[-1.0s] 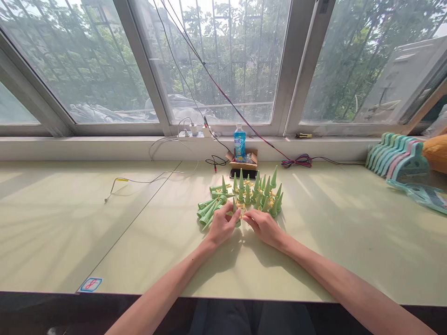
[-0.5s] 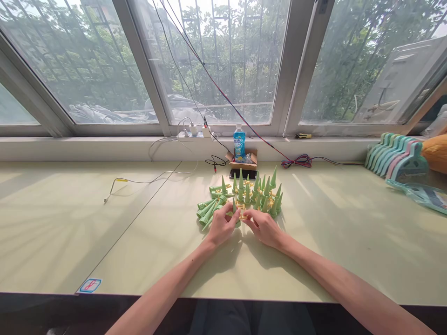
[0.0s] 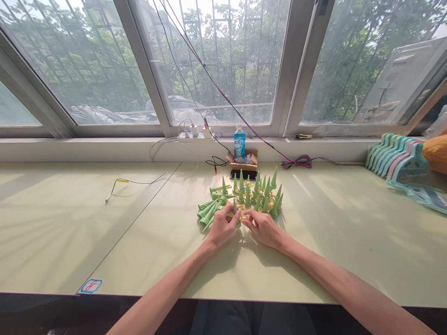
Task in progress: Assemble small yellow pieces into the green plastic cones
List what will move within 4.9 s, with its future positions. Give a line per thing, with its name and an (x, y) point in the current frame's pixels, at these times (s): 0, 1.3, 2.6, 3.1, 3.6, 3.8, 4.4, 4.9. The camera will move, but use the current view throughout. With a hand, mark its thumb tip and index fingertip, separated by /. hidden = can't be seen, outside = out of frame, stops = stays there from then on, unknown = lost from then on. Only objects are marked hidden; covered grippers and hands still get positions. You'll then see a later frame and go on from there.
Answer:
right hand: (245, 220)/(243, 218) (245, 220)/(245, 222) (245, 222)/(244, 221) (246, 221)/(250, 227) (245, 221)/(247, 224) (246, 221)/(246, 222) (246, 221)/(256, 228) (246, 221)/(245, 222)

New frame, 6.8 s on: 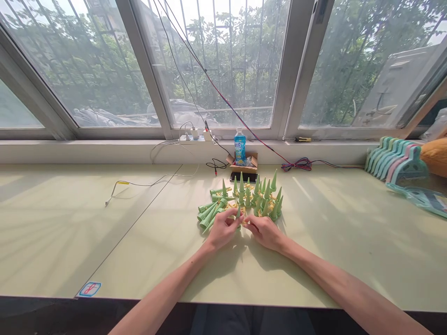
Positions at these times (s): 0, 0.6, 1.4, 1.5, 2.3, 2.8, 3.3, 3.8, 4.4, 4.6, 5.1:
green plastic cone: (238, 215) (238, 216) (238, 218) (239, 219) (240, 217) (239, 217) (239, 216) (239, 216) (240, 217) (242, 220) (244, 222)
small yellow piece: (244, 221) (243, 222) (243, 222) (243, 222) (243, 226) (243, 227) (243, 227) (243, 227) (244, 227) (245, 228) (243, 232)
left hand: (244, 217)/(242, 221) (245, 219)/(245, 220) (242, 211)/(244, 219) (242, 211)/(245, 218) (247, 217)/(247, 218) (247, 217)/(248, 219) (247, 218)/(247, 218) (246, 219)/(247, 219) (246, 218)/(248, 218) (246, 217)/(247, 220) (244, 216)/(247, 228)
right hand: (247, 224)/(246, 227) (247, 224)/(248, 230) (245, 227)/(252, 232) (245, 227)/(252, 234) (242, 231)/(251, 237) (243, 231)/(249, 235) (244, 229)/(251, 237) (244, 228)/(251, 237) (245, 228)/(252, 235) (245, 228)/(249, 232) (248, 222)/(245, 217)

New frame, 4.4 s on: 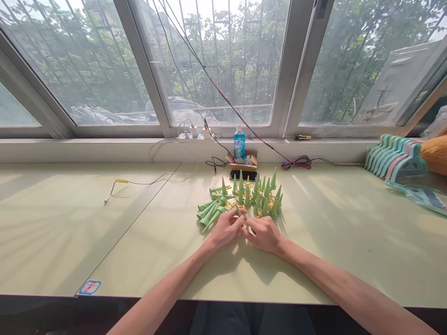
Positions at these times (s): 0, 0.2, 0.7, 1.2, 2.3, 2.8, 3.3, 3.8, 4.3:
green plastic cone: (240, 215) (241, 218) (244, 220) (248, 220) (240, 183) (246, 183) (248, 188) stops
small yellow piece: (244, 225) (245, 226) (243, 230) hidden (240, 191) (245, 190) (247, 194) stops
left hand: (245, 216)/(247, 216) (246, 215)/(247, 218) (244, 214)/(247, 227) (245, 218)/(250, 218) (241, 190)/(238, 197) (245, 187)/(242, 194) (247, 191)/(245, 198) (246, 194)/(245, 200) (232, 197)/(230, 204)
right hand: (245, 226)/(251, 233) (244, 227)/(248, 230) (247, 220)/(245, 215) (251, 216)/(250, 216) (240, 228)/(241, 234) (241, 228)/(244, 237) stops

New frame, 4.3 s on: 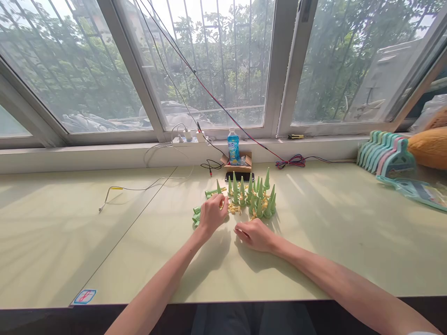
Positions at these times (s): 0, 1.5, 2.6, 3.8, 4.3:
left hand: (228, 199)/(226, 206) (235, 225)/(241, 214) (237, 215)/(234, 220) (233, 209)/(234, 214) (232, 210)/(234, 214)
right hand: (239, 230)/(242, 238) (243, 226)/(237, 216) (240, 226)/(239, 217) (239, 225)/(241, 212) (241, 225)/(240, 210)

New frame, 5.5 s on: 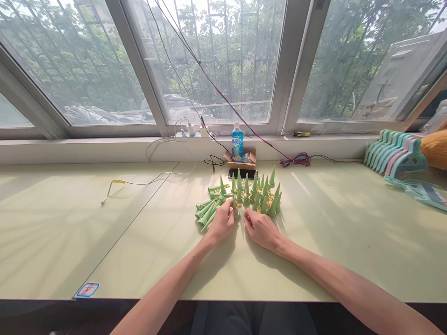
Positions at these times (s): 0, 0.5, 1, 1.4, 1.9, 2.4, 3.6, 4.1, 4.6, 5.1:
left hand: (237, 208)/(238, 211) (240, 208)/(238, 207) (243, 209)/(241, 209) (243, 208)/(241, 210) (244, 207)/(239, 209) (244, 210)/(241, 212) (244, 210)/(241, 212) (244, 212)/(238, 218) (243, 208)/(243, 212) (229, 197)/(236, 201)
right hand: (247, 218)/(246, 222) (248, 215)/(245, 215) (248, 212)/(246, 213) (249, 212)/(246, 215) (248, 214)/(244, 215) (248, 214)/(247, 220) (247, 215)/(247, 219) (248, 214)/(252, 224) (248, 213)/(249, 222) (253, 210)/(252, 217)

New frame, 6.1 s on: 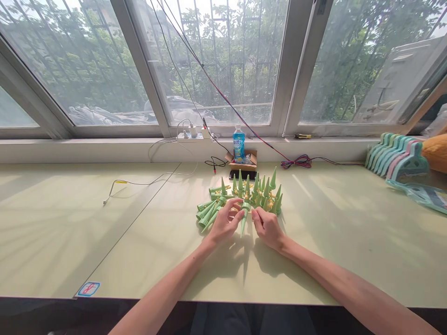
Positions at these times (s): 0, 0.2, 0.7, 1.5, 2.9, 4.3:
left hand: (245, 211)/(244, 202) (245, 213)/(245, 203) (242, 206)/(241, 211) (238, 204)/(243, 233) (249, 221)/(248, 217) (246, 214)/(244, 233)

